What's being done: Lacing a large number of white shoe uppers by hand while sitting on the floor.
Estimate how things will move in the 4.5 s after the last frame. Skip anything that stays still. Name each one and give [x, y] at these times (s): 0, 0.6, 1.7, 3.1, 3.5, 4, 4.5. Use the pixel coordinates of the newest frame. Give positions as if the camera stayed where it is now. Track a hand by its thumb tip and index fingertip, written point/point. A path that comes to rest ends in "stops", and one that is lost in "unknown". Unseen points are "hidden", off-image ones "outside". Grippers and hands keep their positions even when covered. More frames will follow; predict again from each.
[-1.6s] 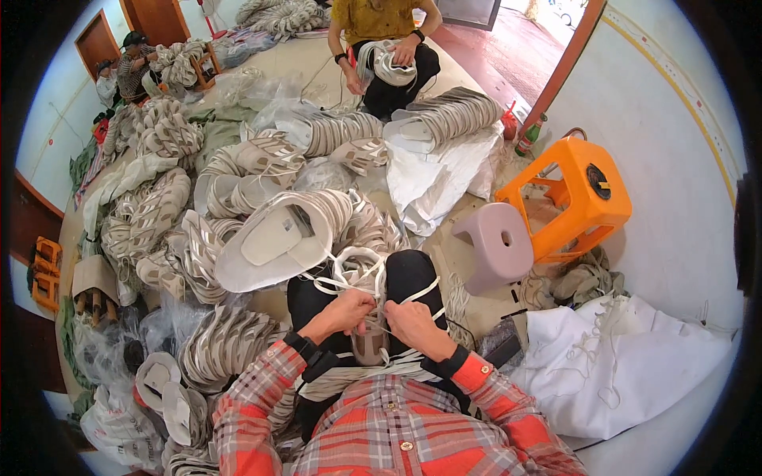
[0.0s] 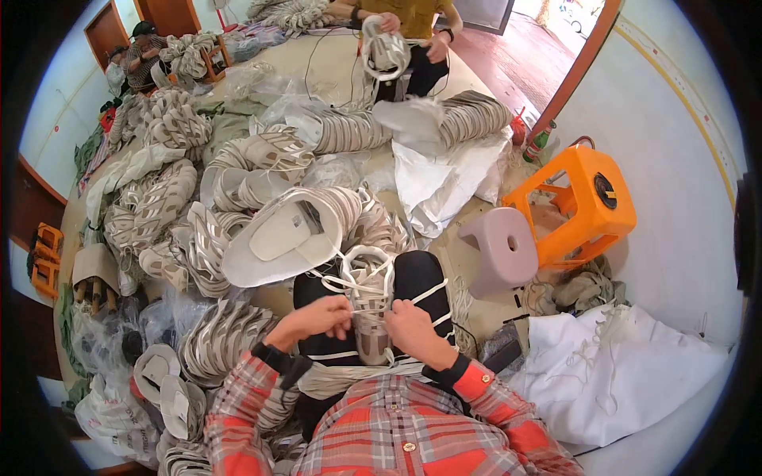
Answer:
white shoelace: [367, 312] [254, 313] [355, 313] [363, 302] [382, 294] [473, 292] [479, 308]
white and beige shoe upper: [370, 306] [379, 302] [371, 300] [371, 305] [375, 301] [370, 303] [372, 285]
left hand: [346, 310]/[346, 310] [69, 310]/[72, 302] [349, 307]/[345, 308] [347, 298]/[345, 307] [321, 334]/[322, 343] [351, 319]/[354, 297] [397, 345]/[403, 341]
right hand: [387, 327]/[393, 323] [371, 308]/[370, 302] [371, 327]/[365, 303] [383, 261]/[381, 260] [469, 266]/[467, 250] [657, 258]/[659, 244] [636, 226]/[639, 215]

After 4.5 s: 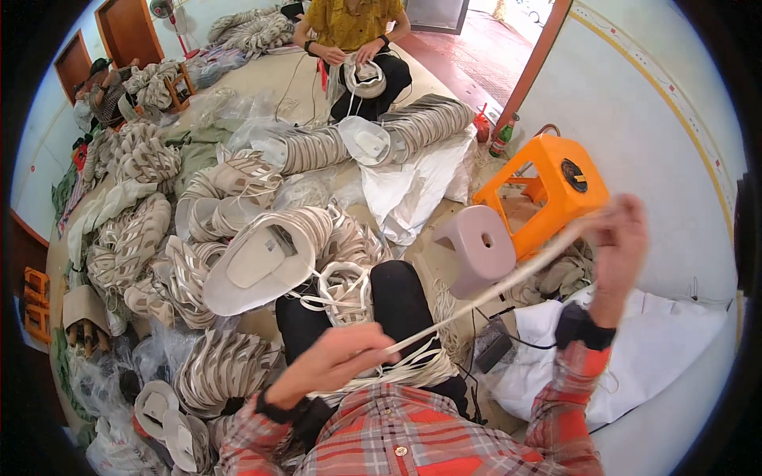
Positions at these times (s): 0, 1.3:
white shoelace: [458, 313] [341, 308]
white and beige shoe upper: [349, 302] [356, 319]
left hand: [380, 359]/[386, 354] [343, 322]/[339, 318]
right hand: [613, 210]/[614, 198] [339, 296]/[342, 277]

